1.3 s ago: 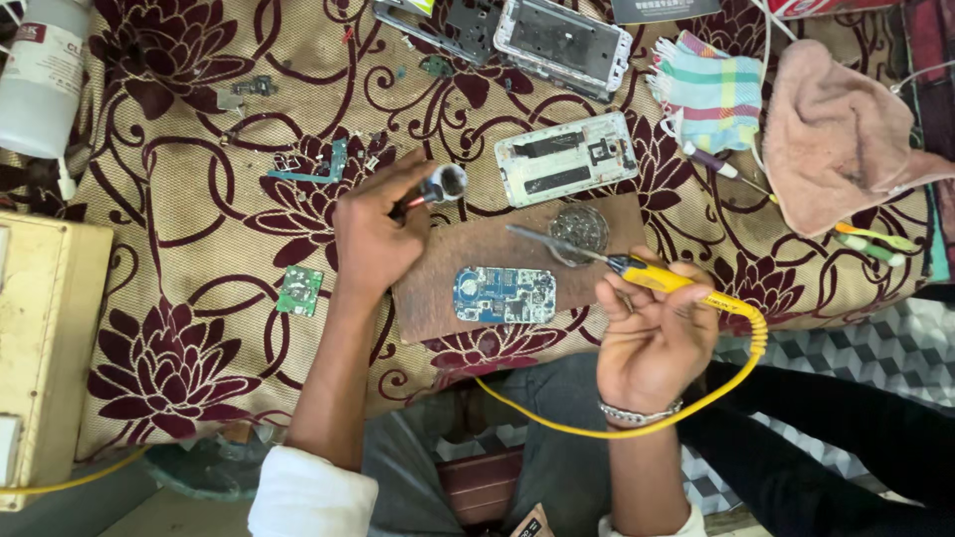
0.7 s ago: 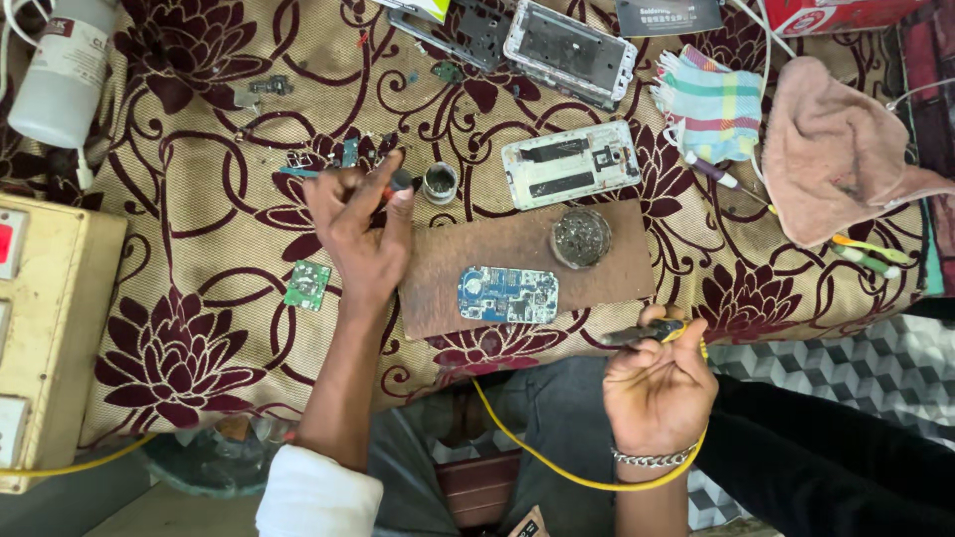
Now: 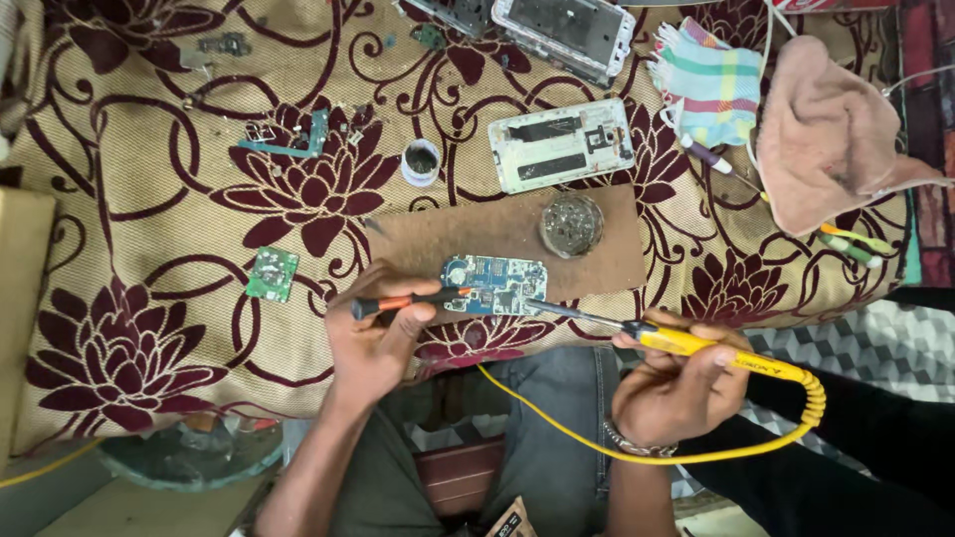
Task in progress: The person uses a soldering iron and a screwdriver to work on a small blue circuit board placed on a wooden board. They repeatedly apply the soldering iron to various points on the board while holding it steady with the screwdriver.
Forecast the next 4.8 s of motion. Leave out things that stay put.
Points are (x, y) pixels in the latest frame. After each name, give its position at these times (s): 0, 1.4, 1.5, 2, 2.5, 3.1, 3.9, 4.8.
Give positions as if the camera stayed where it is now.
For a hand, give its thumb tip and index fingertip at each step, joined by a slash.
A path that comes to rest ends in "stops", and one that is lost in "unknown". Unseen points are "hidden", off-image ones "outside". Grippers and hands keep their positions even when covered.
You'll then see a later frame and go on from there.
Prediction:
yellow soldering iron: (671, 340) (635, 439) (633, 447) (665, 430) (683, 424) (689, 405) (689, 416) (671, 433)
orange and black screwdriver: (400, 301) (463, 401) (466, 406) (492, 399) (503, 404) (520, 389) (533, 381) (526, 389)
left hand: (439, 299)/(432, 282) (493, 396)/(486, 394) (494, 400)/(486, 399) (521, 392)/(514, 392) (530, 396)/(522, 395) (545, 381)/(537, 381) (558, 373)/(551, 374) (551, 382)/(543, 383)
right hand: (734, 350)/(702, 324) (648, 457)/(651, 423) (642, 467)/(643, 434) (683, 446)/(682, 417) (708, 443)/(698, 415) (710, 419)/(702, 394) (695, 433)/(704, 407) (673, 449)/(680, 424)

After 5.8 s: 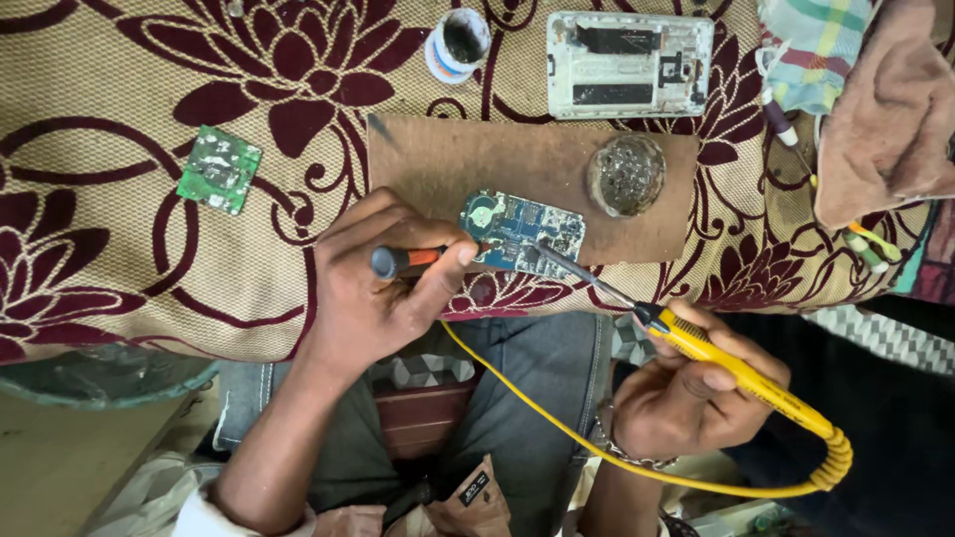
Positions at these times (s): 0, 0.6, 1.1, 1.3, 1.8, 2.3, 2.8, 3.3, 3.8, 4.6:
yellow soldering iron: (697, 345) (688, 354) (707, 319) (699, 313) (681, 306) (659, 304) (610, 318) (571, 332) (620, 334) (609, 339)
orange and black screwdriver: (421, 257) (425, 261) (419, 252) (412, 247) (392, 244) (372, 241) (352, 244) (335, 246) (348, 252) (342, 262)
left hand: (470, 244)/(458, 242) (471, 253)/(456, 248) (465, 242)/(448, 239) (458, 238)/(441, 236) (439, 234)/(421, 231) (415, 233)/(397, 230) (393, 242)/(376, 236) (375, 245)/(356, 241) (392, 248)/(370, 243) (381, 259)/(360, 257)
right hand: (729, 367)/(716, 338) (705, 380)/(712, 344) (746, 339)/(727, 302) (737, 338)/(721, 303) (714, 329)/(706, 296) (687, 324)/(684, 295) (615, 341)/(639, 310) (572, 348)/(610, 320) (638, 354)/(654, 324) (625, 361)/(642, 327)

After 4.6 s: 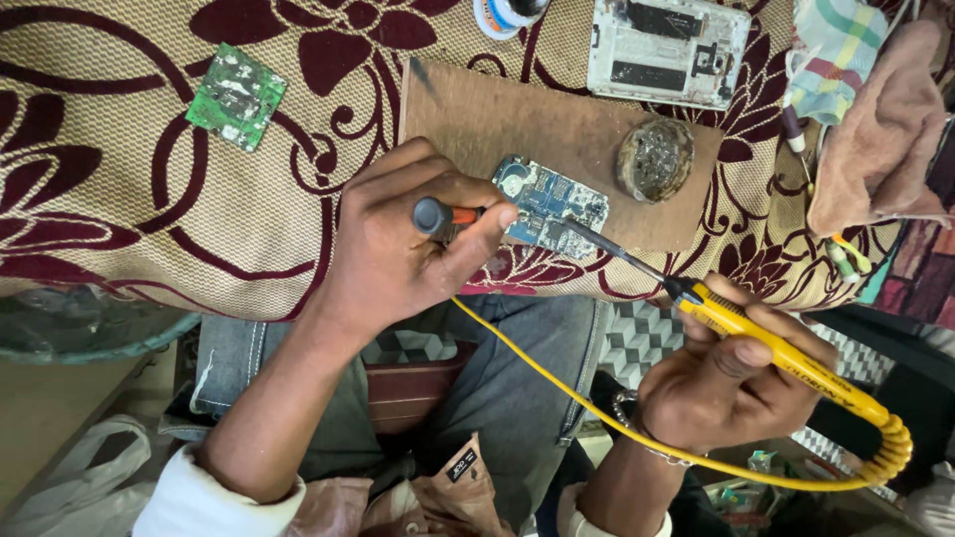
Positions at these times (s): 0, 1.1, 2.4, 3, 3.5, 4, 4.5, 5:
yellow soldering iron: (731, 321) (661, 260) (602, 244) (620, 226) (599, 232) (555, 293) (593, 312) (730, 451)
orange and black screwdriver: (464, 215) (407, 230) (337, 227) (333, 201) (324, 201) (322, 230) (341, 310) (457, 436)
left hand: (508, 215)/(485, 211) (438, 230)/(432, 229) (366, 190)/(365, 199) (358, 164)/(354, 166) (349, 162)/(345, 164) (350, 193)/(344, 186) (391, 257)/(381, 263) (514, 407)/(487, 367)
right hand: (765, 342)/(758, 311) (693, 270)/(682, 247) (616, 220)/(625, 251) (661, 203)/(635, 223) (623, 215)/(616, 221) (560, 302)/(599, 284) (608, 325)/(609, 294) (802, 506)/(750, 424)

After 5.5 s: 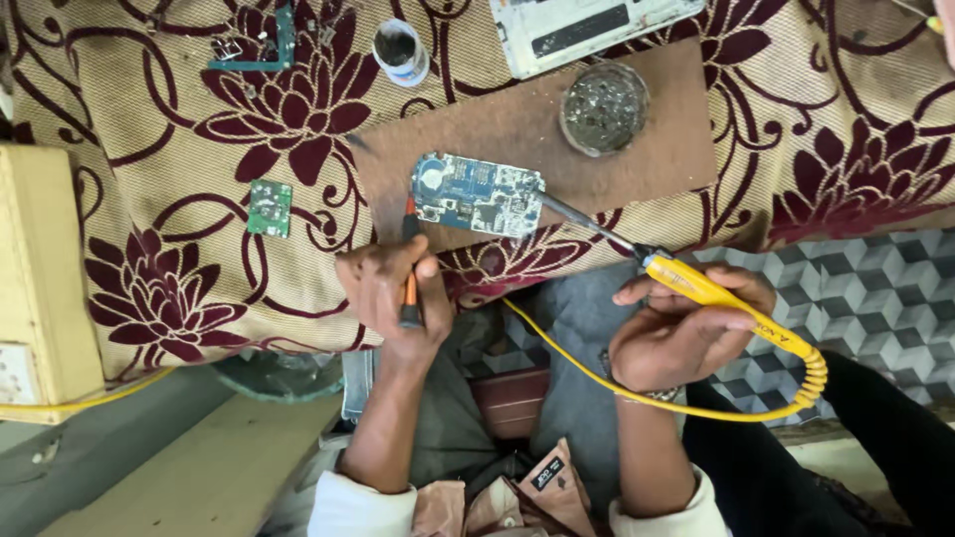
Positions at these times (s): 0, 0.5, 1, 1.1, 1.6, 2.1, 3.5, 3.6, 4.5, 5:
yellow soldering iron: (691, 285) (630, 291) (639, 343) (628, 336) (612, 351) (630, 329) (636, 278) (630, 277) (652, 246) (713, 228)
orange and black screwdriver: (410, 268) (335, 298) (322, 307) (319, 300) (262, 288) (373, 248) (350, 247) (347, 246) (351, 257) (367, 250)
blue circuit board: (476, 195) (468, 205) (469, 207) (466, 204) (458, 212) stops
left hand: (430, 254)/(419, 249) (358, 292)/(344, 271) (352, 311)/(335, 278) (348, 307)/(326, 278) (273, 293)/(266, 269) (407, 239)/(388, 225) (382, 238)/(369, 230) (379, 241)/(365, 233) (382, 251)/(371, 242) (398, 239)/(381, 235)
right hand: (750, 324)/(715, 272) (662, 324)/(667, 280) (689, 407)/(686, 332) (678, 394)/(684, 328) (638, 396)/(650, 347) (639, 388)/(671, 345) (670, 255)/(672, 265) (664, 243)/(667, 258) (693, 221)/(678, 237) (782, 206)/(733, 217)

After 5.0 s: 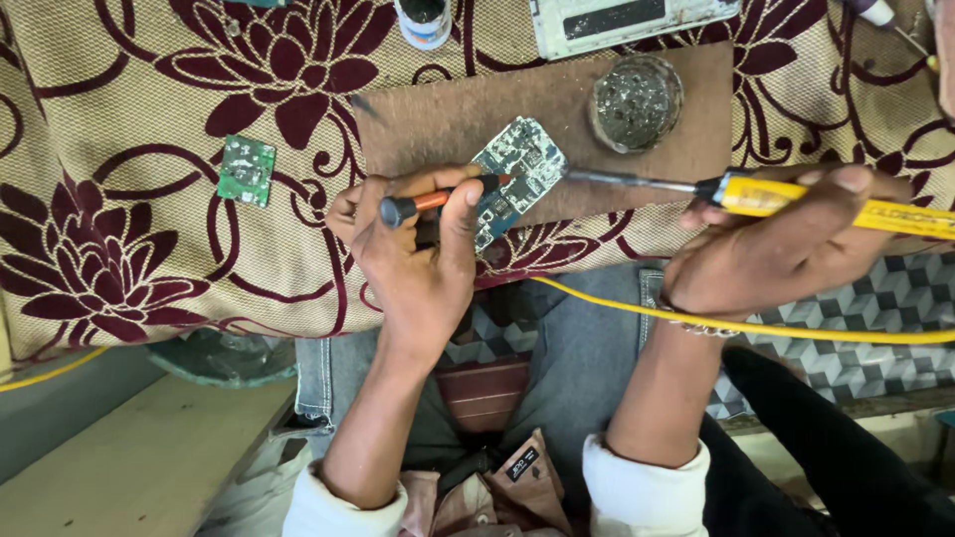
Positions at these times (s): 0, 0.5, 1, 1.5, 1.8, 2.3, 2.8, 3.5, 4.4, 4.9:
yellow soldering iron: (783, 200) (757, 188) (746, 193) (739, 193) (740, 191) (735, 179) (731, 192) (733, 202) (738, 193) (747, 194)
orange and black screwdriver: (439, 197) (429, 194) (422, 186) (424, 184) (424, 186) (421, 190) (422, 193) (413, 191) stops
left hand: (474, 188)/(455, 182) (463, 175)/(448, 176) (453, 170)/(437, 178) (454, 171)/(447, 177) (456, 172)/(448, 178) (455, 174)/(449, 177) (454, 177)/(447, 183) (443, 175)/(429, 180) (443, 175)/(422, 184) (441, 172)/(409, 170)
right hand: (863, 181)/(797, 193) (832, 169)/(790, 173) (809, 174)/(770, 175) (800, 170)/(771, 169) (800, 165)/(759, 168) (811, 149)/(775, 180) (810, 184)/(772, 199) (817, 200)/(770, 184) (841, 191)/(769, 177) (787, 217)/(778, 192)

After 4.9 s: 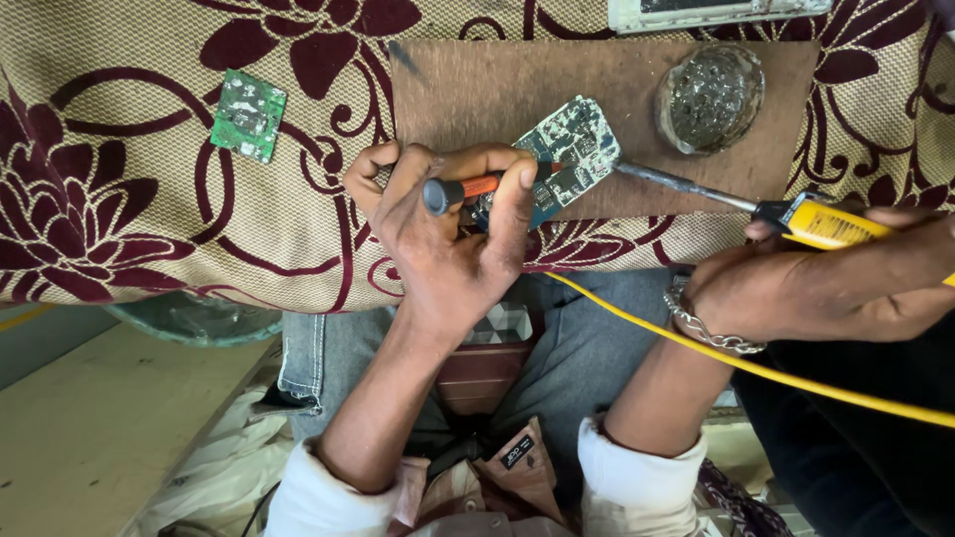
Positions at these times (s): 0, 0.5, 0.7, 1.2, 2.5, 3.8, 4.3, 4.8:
yellow soldering iron: (845, 230) (845, 222) (844, 223) (830, 238) (853, 231) (872, 251) (855, 250) (886, 217)
orange and black screwdriver: (485, 183) (481, 180) (478, 178) (479, 186) (514, 206) (510, 204) (548, 155) (513, 117)
left hand: (524, 165)/(500, 162) (517, 167)/(499, 163) (516, 158)/(476, 146) (513, 169)/(501, 175) (554, 192)/(538, 196) (547, 189)/(531, 197) (597, 158)/(581, 148) (569, 130)/(539, 109)
right hand: (900, 266)/(874, 231) (915, 228)/(857, 220) (903, 230)/(878, 213) (874, 260)/(885, 233) outside/(887, 224) outside/(903, 253) outside/(895, 235) outside/(953, 206)

